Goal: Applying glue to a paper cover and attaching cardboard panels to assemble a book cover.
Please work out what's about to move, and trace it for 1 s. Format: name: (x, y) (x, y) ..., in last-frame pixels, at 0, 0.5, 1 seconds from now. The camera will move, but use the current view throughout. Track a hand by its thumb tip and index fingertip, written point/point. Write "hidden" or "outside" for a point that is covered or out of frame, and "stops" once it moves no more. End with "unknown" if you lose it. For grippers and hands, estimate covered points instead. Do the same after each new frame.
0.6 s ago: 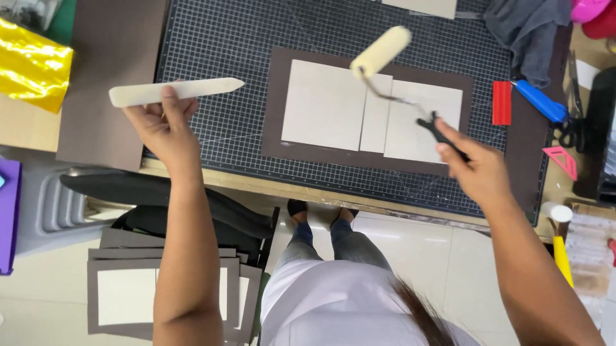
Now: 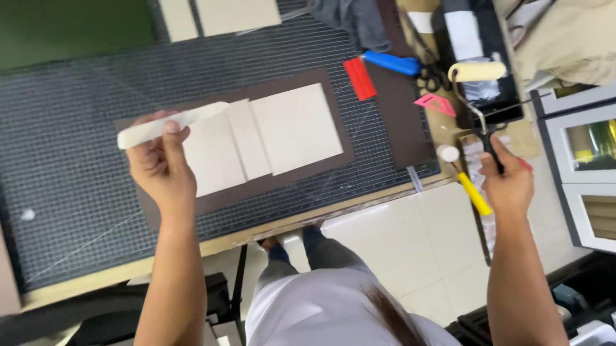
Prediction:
white bone folder: (173, 124) (355, 63) (370, 79)
small paint roller with black handle: (476, 111) (490, 108) (490, 111)
left hand: (167, 126)/(160, 121) (347, 74)/(366, 67) (371, 100)/(380, 88)
right hand: (484, 153)/(492, 136) (498, 142)/(501, 128) (501, 141)/(520, 120)

